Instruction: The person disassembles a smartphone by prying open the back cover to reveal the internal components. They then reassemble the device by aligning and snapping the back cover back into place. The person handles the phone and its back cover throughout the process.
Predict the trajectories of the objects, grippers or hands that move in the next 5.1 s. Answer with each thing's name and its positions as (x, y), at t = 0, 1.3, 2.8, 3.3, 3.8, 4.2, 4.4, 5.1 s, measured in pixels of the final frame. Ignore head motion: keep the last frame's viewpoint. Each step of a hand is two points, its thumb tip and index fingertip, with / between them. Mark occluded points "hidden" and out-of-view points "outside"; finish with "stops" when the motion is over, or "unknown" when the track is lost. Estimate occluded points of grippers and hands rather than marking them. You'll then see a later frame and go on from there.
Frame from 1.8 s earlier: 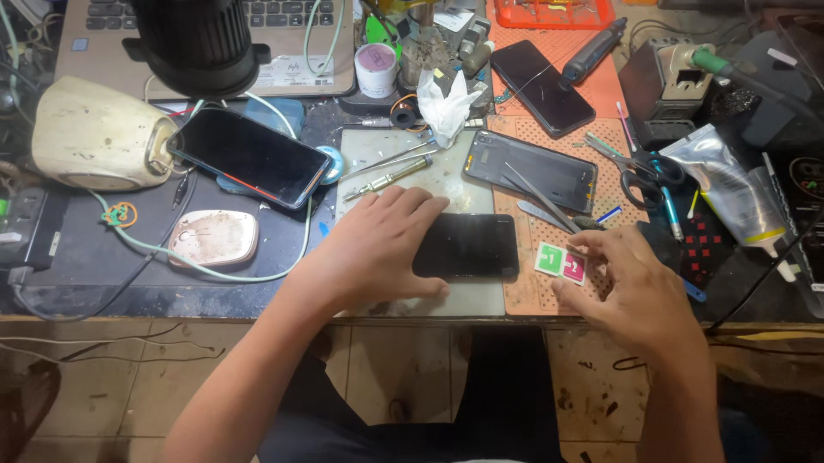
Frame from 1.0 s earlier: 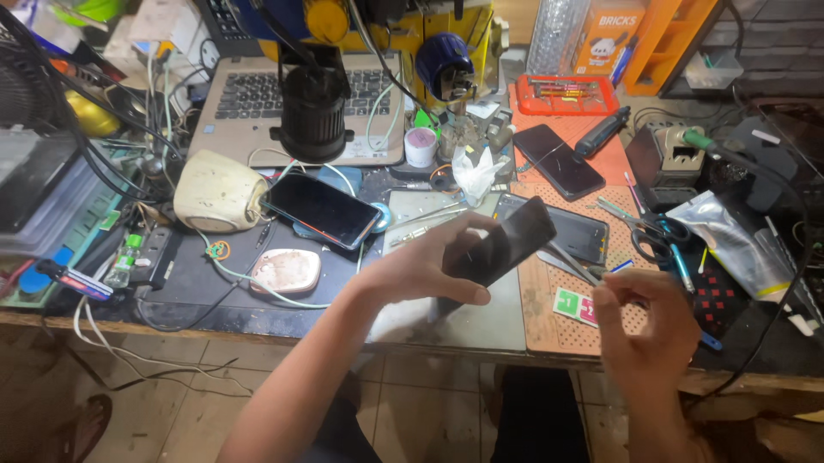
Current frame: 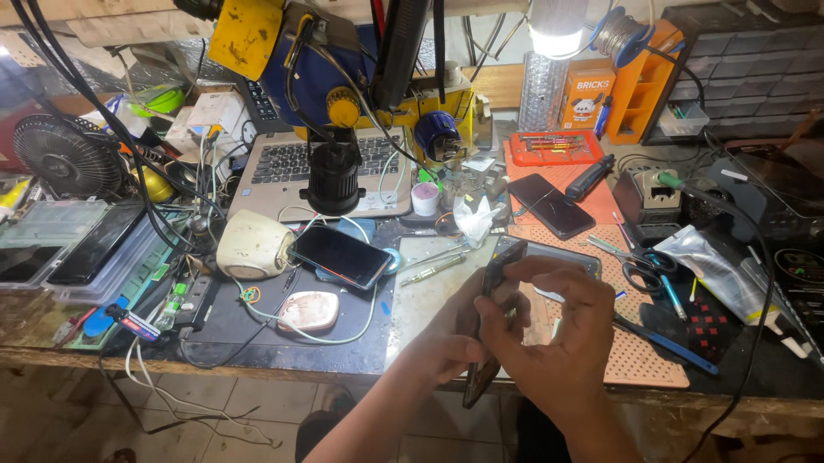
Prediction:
black smartphone with exposed battery: (492, 319) (499, 310) (499, 304) (490, 290) (477, 285) (475, 284) (466, 283) (454, 293)
left hand: (488, 359)/(524, 273) (507, 346)/(516, 270) (515, 359)/(499, 265) (512, 330)/(469, 240) (505, 314)/(459, 238) (502, 310)/(456, 237) (488, 307)/(455, 246) (435, 289)/(491, 264)
right hand: (488, 312)/(547, 290) (500, 301)/(547, 283) (531, 283)/(533, 282) (552, 279)/(547, 264) (513, 278)/(523, 270) (508, 284)/(511, 280) (521, 323)/(549, 326) (537, 309)/(538, 292)

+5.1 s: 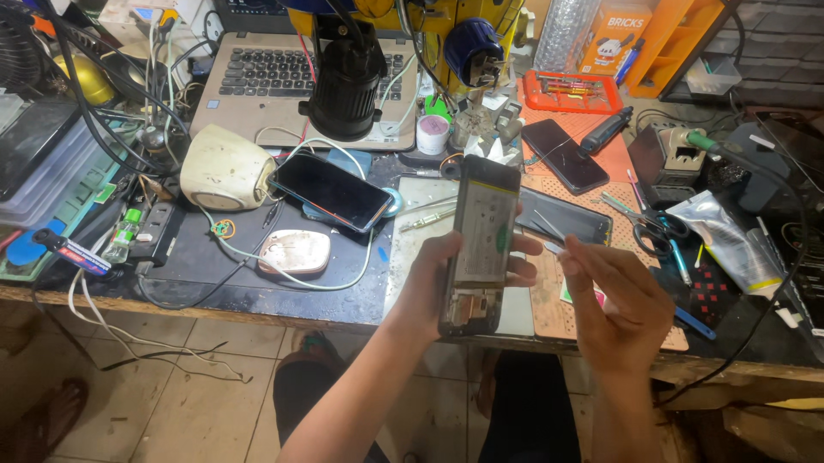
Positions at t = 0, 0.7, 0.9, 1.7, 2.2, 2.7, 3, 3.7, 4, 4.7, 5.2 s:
black smartphone with exposed battery: (480, 247) (457, 273) (459, 273) (485, 295) (472, 283) (476, 287) (474, 288) (473, 282) (469, 281) (468, 282) (467, 289)
left hand: (462, 241)/(522, 217) (433, 215)/(469, 191) (431, 206)/(471, 189) (484, 239)/(515, 218) (455, 219)/(502, 216) (457, 227)/(499, 207) (452, 232)/(490, 208) (451, 223)/(488, 205) (446, 221)/(484, 204) (444, 220)/(486, 203) (437, 229)/(479, 208)
right hand: (569, 270)/(576, 252) (557, 357)/(544, 342) (493, 407)/(486, 385) (501, 276)/(509, 259) (545, 286)/(537, 273) (538, 292)/(506, 259) (533, 294)/(503, 262) (502, 341)/(468, 318) (506, 358)/(477, 328) (514, 339)/(494, 304) (526, 303)/(549, 288)

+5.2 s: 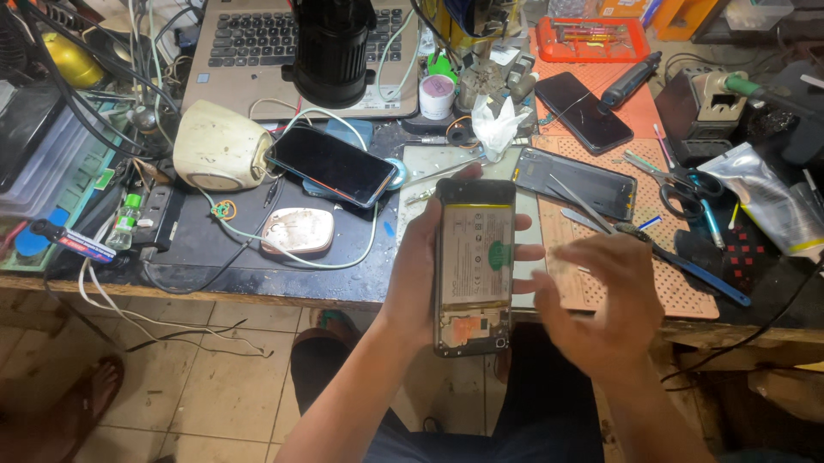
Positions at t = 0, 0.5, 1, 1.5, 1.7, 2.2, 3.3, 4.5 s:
black smartphone with exposed battery: (474, 266) (492, 293) (493, 276) (491, 273) (494, 273) (499, 264) (489, 299) (484, 344)
left hand: (439, 203)/(485, 177) (508, 288)/(507, 210) (504, 292)/(523, 228) (500, 288)/(519, 219) (503, 289)/(523, 222) (510, 280)/(521, 213) (515, 293)/(506, 220) (491, 324)/(522, 240)
right hand: (539, 279)/(564, 263) (538, 252)/(541, 223) (540, 251)/(535, 233) (534, 247)/(531, 240) (537, 247)/(531, 242) (545, 251)/(556, 217) (546, 245)/(548, 243) (603, 209)/(585, 225)

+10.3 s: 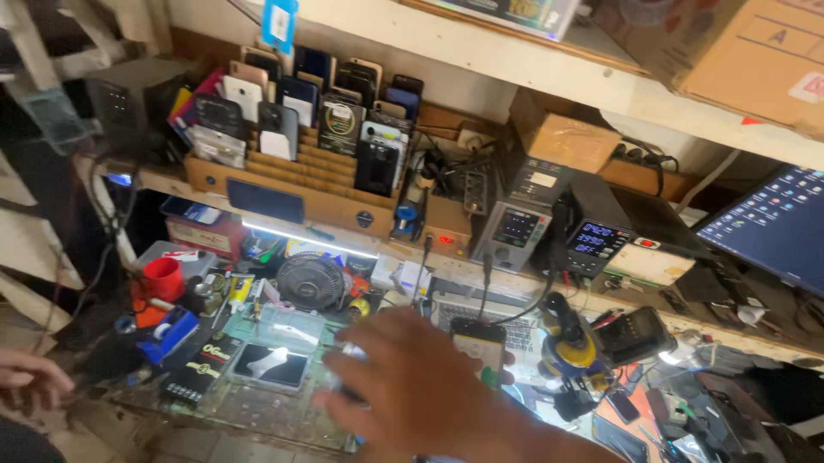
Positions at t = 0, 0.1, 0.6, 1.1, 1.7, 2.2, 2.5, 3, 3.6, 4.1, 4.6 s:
black smartphone with exposed battery: (478, 363) (467, 393) (417, 425) (446, 413) (477, 417) (473, 421) (476, 425) (478, 425) (492, 427) (485, 428) (484, 426)
left hand: (266, 390)/(243, 398) (111, 379)/(121, 379) outside/(5, 406) (258, 421)/(283, 410) (492, 400)/(512, 379) (489, 401)/(514, 373) (495, 403)/(518, 378) (498, 403)/(522, 386) (510, 409)/(532, 385) (506, 407)/(530, 382) (507, 406)/(525, 384)
right hand: (326, 410)/(338, 382) (311, 362)/(318, 326) (89, 441)/(108, 341) outside outside outside outside outside outside stops

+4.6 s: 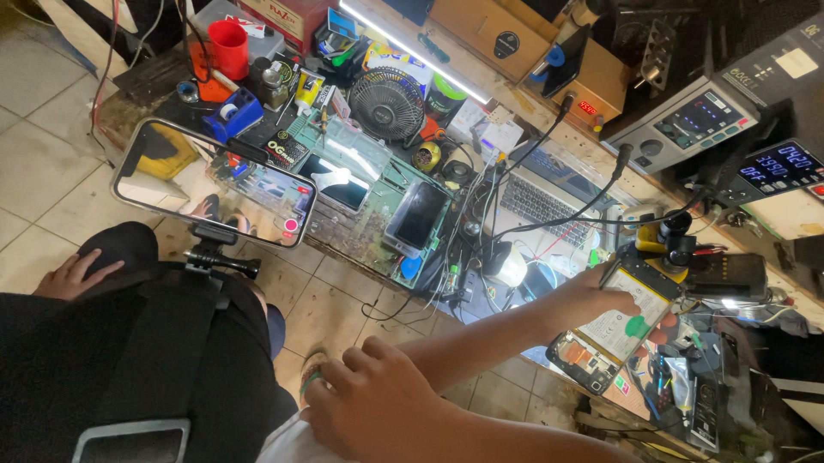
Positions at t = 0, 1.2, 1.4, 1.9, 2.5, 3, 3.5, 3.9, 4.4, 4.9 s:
black smartphone with exposed battery: (614, 323) (617, 325) (616, 326) (610, 326) (595, 317) (637, 316) (636, 342) (655, 386) (686, 404) (624, 378)
left hand: (660, 316)/(684, 301) (638, 317)/(639, 298) (640, 319)/(640, 300) (637, 317)/(636, 303) (260, 303)/(249, 290) (351, 309)/(347, 294) (660, 343)/(664, 335) (670, 392)/(683, 378) (706, 408)/(704, 392) (640, 377)/(628, 362)
right hand: (302, 407)/(333, 404) (312, 412)/(342, 407) (315, 413)/(342, 406) (314, 421)/(343, 412) (356, 437)/(373, 422) (456, 445)/(477, 431) (532, 426)/(529, 427) (580, 461)/outside (633, 443)/(626, 453) (641, 393)/(645, 403)

